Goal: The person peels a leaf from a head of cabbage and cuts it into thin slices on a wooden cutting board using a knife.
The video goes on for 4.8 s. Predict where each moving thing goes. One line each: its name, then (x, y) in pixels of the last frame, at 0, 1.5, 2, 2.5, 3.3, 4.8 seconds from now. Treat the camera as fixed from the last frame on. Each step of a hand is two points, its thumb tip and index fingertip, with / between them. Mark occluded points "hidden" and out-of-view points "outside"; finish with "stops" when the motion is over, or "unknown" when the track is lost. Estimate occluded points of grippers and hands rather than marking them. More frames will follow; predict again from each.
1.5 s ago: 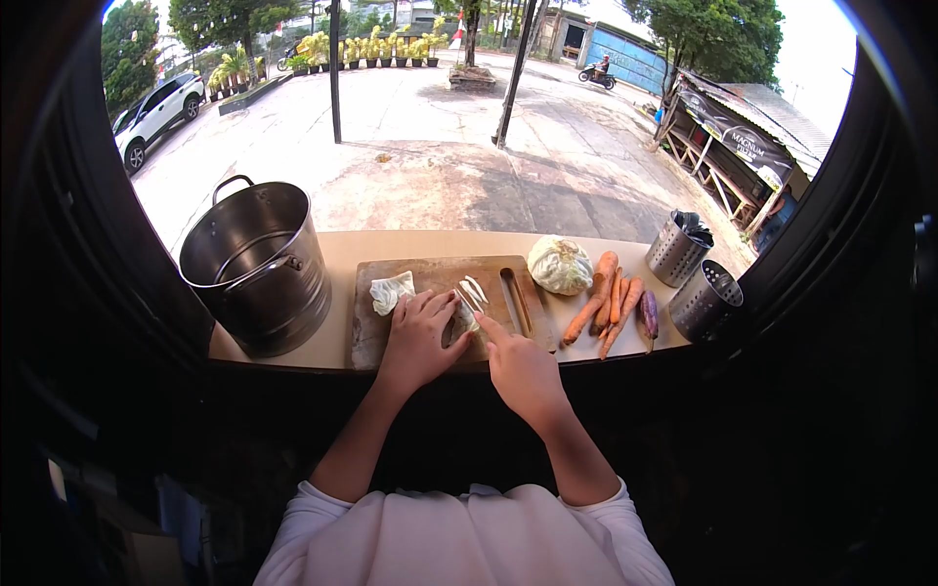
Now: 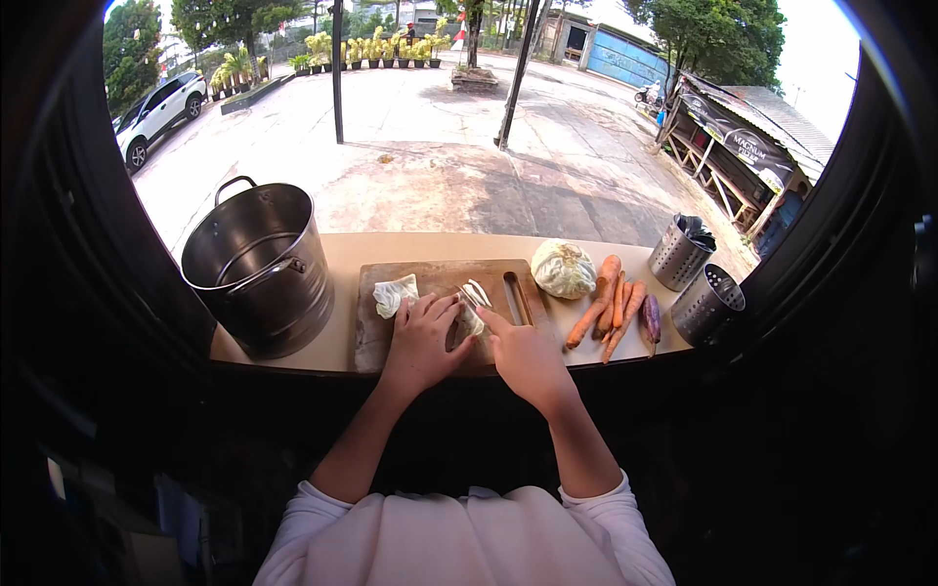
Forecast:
kitchen knife: (475, 306) (496, 338) (490, 322) (494, 335) (482, 318) (476, 314)
right hand: (494, 339)/(483, 310) (524, 384)/(514, 347) (517, 360)/(504, 327) (524, 373)/(510, 340) (501, 352)/(492, 319) (491, 345)/(480, 316)

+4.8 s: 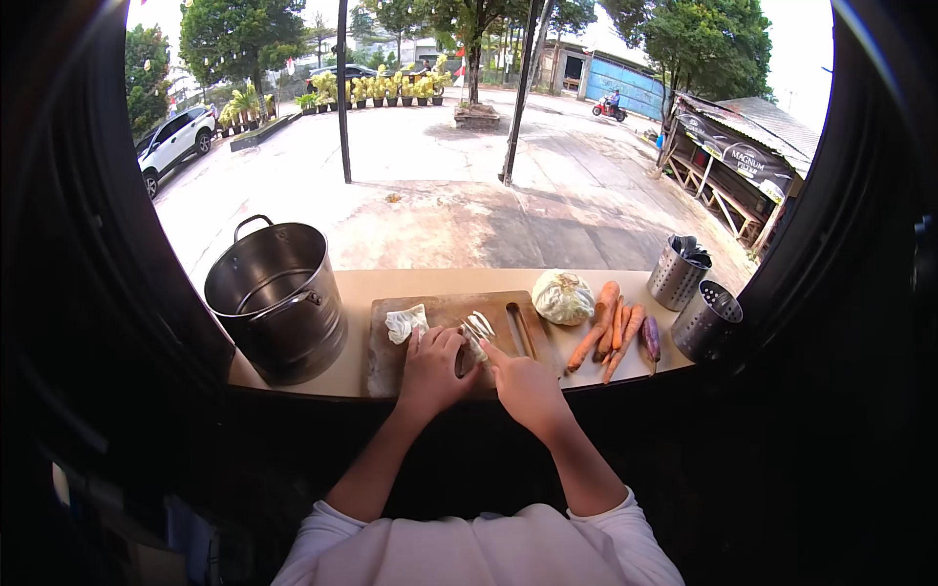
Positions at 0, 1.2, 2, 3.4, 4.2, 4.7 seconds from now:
kitchen knife: (479, 341) (489, 354) (495, 359) (481, 344) stops
right hand: (494, 369)/(484, 343) (517, 398)/(508, 366) (519, 389)/(507, 358) (497, 376)/(488, 346) (498, 378)/(489, 352) (495, 385)/(486, 353)

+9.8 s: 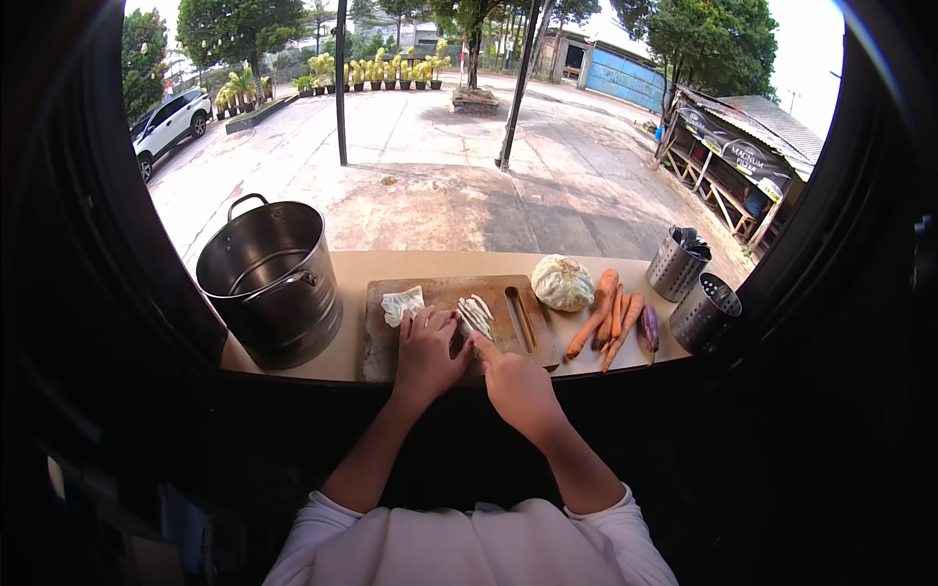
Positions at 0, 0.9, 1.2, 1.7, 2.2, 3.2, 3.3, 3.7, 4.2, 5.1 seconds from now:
kitchen knife: (471, 331) (483, 335) (484, 339) (486, 340) (482, 335) (482, 338) (485, 339) (487, 340) (511, 324) (510, 347)
left hand: (471, 341)/(454, 318) (471, 344)/(455, 318) (470, 344)/(457, 319) (471, 346)/(457, 318) (471, 345)/(456, 317) (471, 346)/(455, 317) (471, 346)/(456, 317) (471, 345)/(456, 316) (479, 344)/(465, 313) (459, 326)/(440, 314)
right hand: (491, 368)/(479, 334) (503, 371)/(493, 340) (504, 377)/(495, 346) (504, 379)/(494, 346) (500, 376)/(492, 340) (503, 379)/(491, 339) (508, 380)/(498, 345) (510, 375)/(500, 342) (520, 354)/(525, 317) (513, 354)/(511, 349)

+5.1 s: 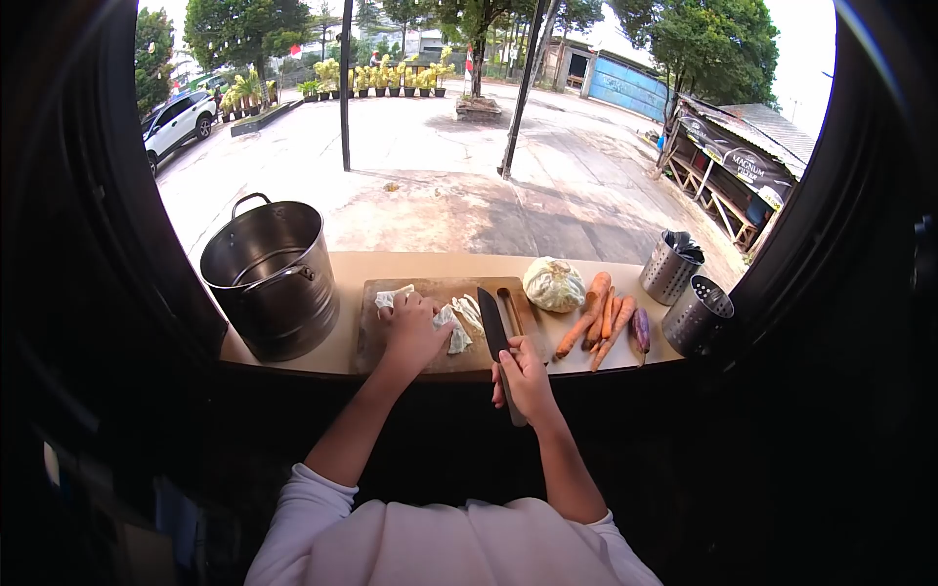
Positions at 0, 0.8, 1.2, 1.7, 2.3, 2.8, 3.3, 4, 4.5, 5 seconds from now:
kitchen knife: (498, 344) (498, 341) (488, 352) (482, 336) (481, 345) (486, 347) (475, 344) (470, 334) (483, 350) (474, 343)
left hand: (451, 324)/(433, 312) (456, 349)/(454, 342) (452, 349)/(452, 344) (461, 352)/(459, 337) stops
right hand: (501, 351)/(500, 346) (502, 362)/(504, 347) (498, 374)/(493, 338) (502, 374)/(488, 334) (500, 372)/(484, 338) (503, 372)/(490, 344) (496, 371)/(481, 343) (485, 358)/(472, 329) (501, 373)/(487, 345) (494, 367)/(479, 339)

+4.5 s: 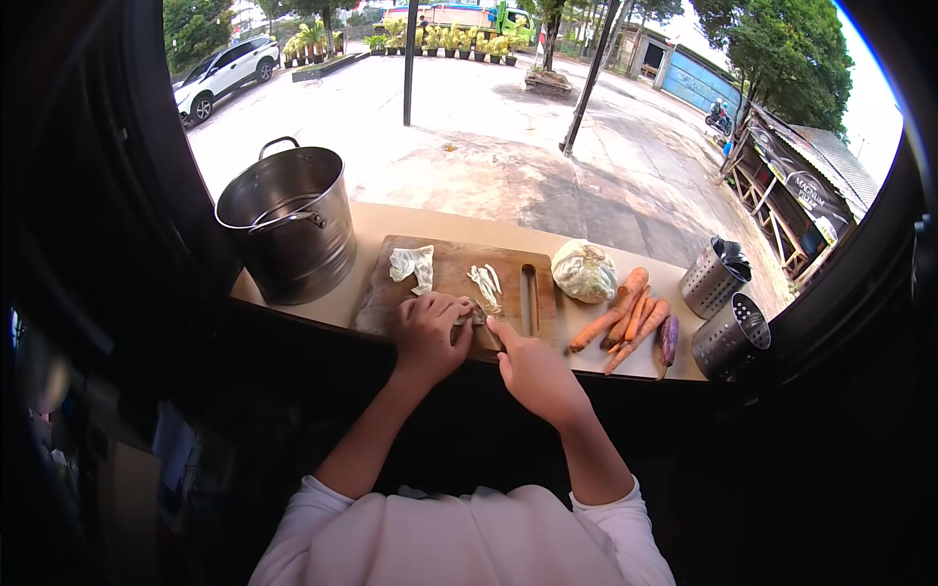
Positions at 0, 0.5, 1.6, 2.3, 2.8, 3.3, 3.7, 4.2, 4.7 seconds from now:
kitchen knife: (488, 328) (481, 319) (497, 313) (488, 332) (481, 323) (477, 313) (482, 319) (478, 314) (476, 313)
right hand: (502, 357)/(494, 324) (497, 349)/(488, 316) (500, 335)/(495, 297) (496, 354)/(490, 319) (494, 351)/(486, 317) (487, 339)/(478, 306) (495, 348)/(484, 315) stops

